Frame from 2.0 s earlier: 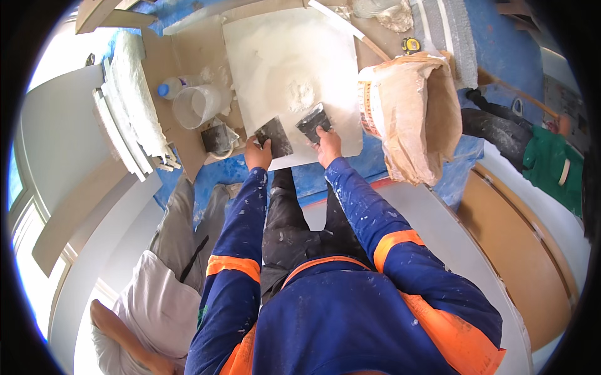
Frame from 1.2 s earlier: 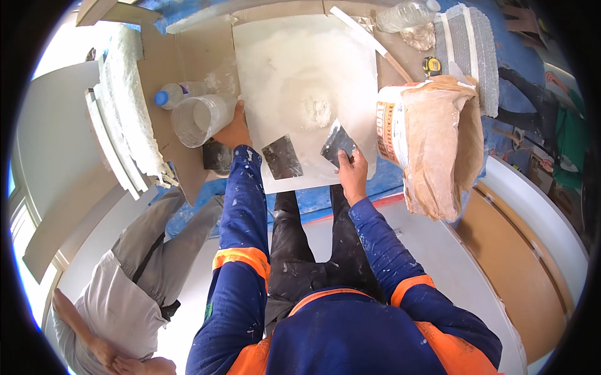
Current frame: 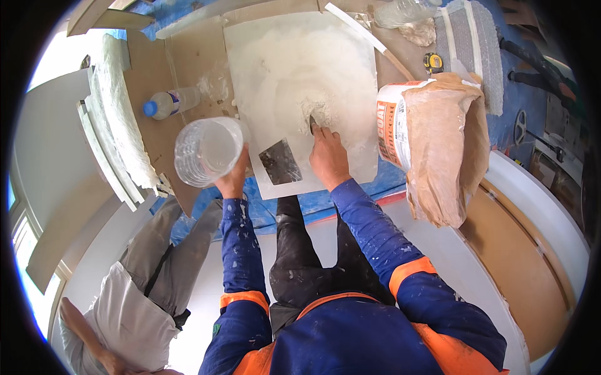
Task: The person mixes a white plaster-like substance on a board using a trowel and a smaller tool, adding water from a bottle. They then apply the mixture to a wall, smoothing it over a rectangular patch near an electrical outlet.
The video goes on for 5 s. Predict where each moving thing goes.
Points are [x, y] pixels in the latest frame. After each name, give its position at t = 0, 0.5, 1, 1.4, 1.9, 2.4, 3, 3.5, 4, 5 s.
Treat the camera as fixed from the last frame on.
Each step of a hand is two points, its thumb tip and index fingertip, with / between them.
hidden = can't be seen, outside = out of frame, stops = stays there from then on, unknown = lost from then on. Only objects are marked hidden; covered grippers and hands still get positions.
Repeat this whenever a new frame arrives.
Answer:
small dark scraper blade: [314, 125] [337, 142] [334, 139] [334, 139] [334, 139] [334, 139] [330, 137] [345, 140] [343, 143] [334, 109]
cut-open clear plastic bottle: [210, 151] [264, 157] [276, 155] [280, 153] [283, 152] [284, 151] [284, 151] [228, 153] [194, 111] [197, 123]
left hand: [247, 146]/[208, 138] [262, 173]/[242, 153] [261, 176]/[247, 155] [260, 175]/[250, 156] [260, 175]/[252, 156] [259, 175]/[251, 157] [257, 175]/[251, 161] [252, 155]/[224, 145] [225, 110]/[196, 106] [264, 170]/[239, 155]
right hand: [319, 144]/[317, 126] [340, 154]/[338, 136] [339, 151]/[336, 134] [340, 153]/[337, 134] [340, 152]/[338, 134] [340, 153]/[337, 135] [338, 151]/[335, 135] [350, 145]/[349, 138] [349, 148]/[349, 145] [347, 122]/[343, 111]

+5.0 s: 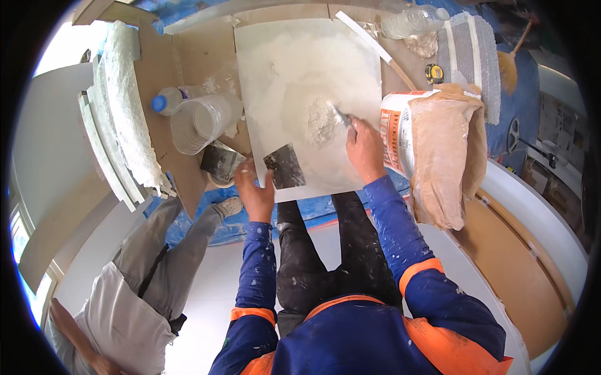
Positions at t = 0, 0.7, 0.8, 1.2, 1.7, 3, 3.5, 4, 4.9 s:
wide metal scraper blade: [285, 167] [288, 168] [288, 169] [318, 162] [310, 149] [281, 195] [313, 147] [300, 145] [279, 176]
small dark scraper blade: [341, 115] [340, 118] [348, 125] [352, 143] [349, 161] [324, 138] [326, 171] [345, 162] [347, 105]
left hand: [267, 174]/[243, 158] [285, 174]/[269, 160] [287, 170]/[278, 161] [308, 161]/[305, 156] [297, 144]/[294, 139] [266, 189]/[262, 181] [296, 138]/[294, 133] [284, 136]/[281, 134] [266, 170]/[263, 162]
right hand: [353, 128]/[349, 117] [353, 128]/[348, 119] [355, 137]/[352, 130] [357, 156]/[355, 148] [363, 168]/[358, 155] [324, 148]/[322, 149] [339, 164]/[338, 166] [352, 166]/[351, 169] [357, 102]/[360, 98]

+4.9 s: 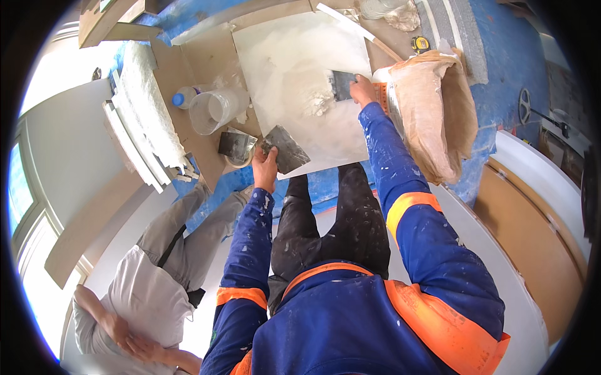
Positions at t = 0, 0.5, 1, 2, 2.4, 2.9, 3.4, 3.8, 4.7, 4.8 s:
wide metal scraper blade: [285, 150] [299, 142] [291, 171] [281, 182] [285, 182] [281, 185] [281, 185] [283, 184] [293, 149] [305, 139]
small dark scraper blade: [343, 85] [348, 102] [331, 101] [317, 107] [308, 97] [317, 98] [311, 107] [322, 75] [335, 102] [345, 106]
left hand: [274, 148]/[271, 142] [290, 142]/[287, 138] [282, 169]/[279, 163] [273, 181]/[271, 174] [276, 181]/[274, 174] [272, 183]/[270, 177] [273, 183]/[270, 176] [273, 183]/[271, 176] [282, 150]/[283, 146] [293, 138]/[296, 134]
right hand: [351, 81]/[355, 77] [354, 108]/[354, 106] [332, 102]/[333, 100] [321, 109]/[320, 109] [316, 108]/[310, 100] [332, 103]/[327, 98] [313, 110]/[312, 107] [328, 84]/[325, 79] [346, 112]/[340, 101] [349, 115]/[345, 108]

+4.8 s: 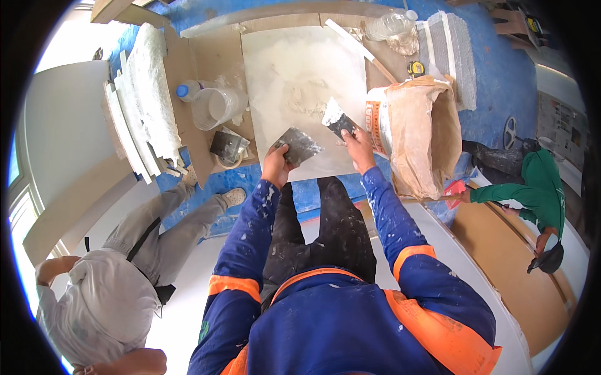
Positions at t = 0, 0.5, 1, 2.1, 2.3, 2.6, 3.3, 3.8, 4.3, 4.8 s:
wide metal scraper blade: [297, 147] [311, 127] [315, 126] [287, 125] [295, 132] [292, 137] [263, 167] [257, 194] [258, 196] [256, 187]
small dark scraper blade: [339, 120] [335, 124] [343, 122] [337, 154] [323, 149] [328, 123] [321, 120] [303, 74] [292, 91] [320, 93]
left hand: [286, 145]/[288, 142] [300, 126]/[301, 119] [300, 130]/[295, 120] [275, 125]/[273, 116] [289, 133]/[286, 128] [290, 145]/[287, 139] [259, 182]/[261, 168] [256, 211]/[255, 199] [259, 210]/[257, 199] [255, 199]/[254, 189]
right hand: [342, 129]/[339, 122] [353, 141]/[344, 127] [346, 140]/[343, 130] [345, 164]/[345, 161] [332, 158]/[331, 157] [334, 131]/[334, 133] [327, 127]/[327, 128] [309, 68]/[306, 65] [297, 94]/[299, 96] [326, 99]/[325, 94]

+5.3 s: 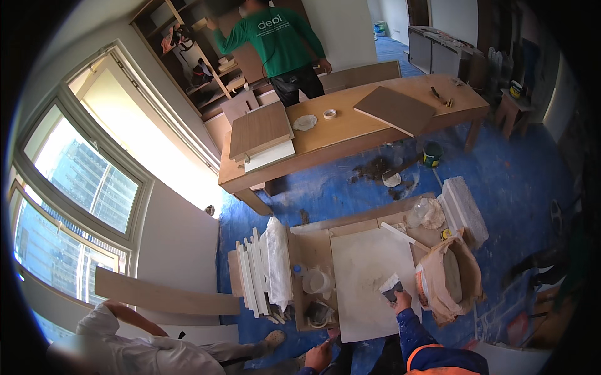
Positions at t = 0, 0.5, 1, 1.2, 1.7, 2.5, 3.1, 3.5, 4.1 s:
wide metal scraper blade: [333, 339] [335, 347] [330, 356] [331, 355] [317, 354] [312, 360] [330, 366] [321, 365] [330, 360]
small dark scraper blade: [391, 288] [381, 307] [366, 295] [371, 293] [388, 282] [382, 288] [375, 292] [380, 287] [374, 285]
left hand: [332, 348]/[332, 341] [332, 354]/[333, 348] [327, 361]/[327, 355] [327, 361]/[327, 355] [312, 360]/[312, 353] [309, 363]/[306, 355] [325, 369]/[325, 364] [316, 369]/[316, 364] [322, 365]/[322, 360]
right hand: [397, 291]/[398, 289] [384, 310]/[385, 308] [367, 297]/[368, 299] [371, 294]/[372, 295] [388, 283]/[385, 283] [386, 285]/[381, 285] [376, 292]/[376, 292] [383, 285]/[384, 284] [379, 287]/[374, 284]

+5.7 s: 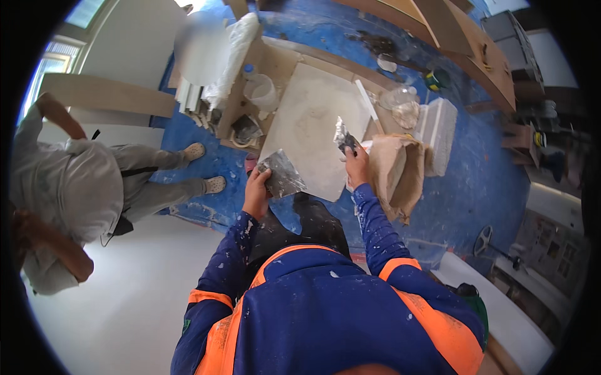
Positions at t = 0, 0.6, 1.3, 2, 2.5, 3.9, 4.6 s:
wide metal scraper blade: [282, 174] [325, 143] [316, 134] [313, 129] [316, 123] [281, 154] [290, 161]
small dark scraper blade: [345, 138] [349, 139] [331, 131] [346, 136] [363, 155] [337, 147] [300, 120]
left hand: [271, 170]/[276, 162] [316, 138]/[317, 136] [307, 129]/[309, 123] [304, 124]/[306, 114] [308, 120]/[309, 112] [271, 166]/[278, 153] [282, 174]/[287, 162]
right hand: [348, 148]/[352, 138] [351, 154]/[355, 139] [348, 159]/[336, 134] [346, 150]/[349, 138] [362, 167]/[361, 162] [339, 150]/[347, 153] [306, 113]/[301, 113]

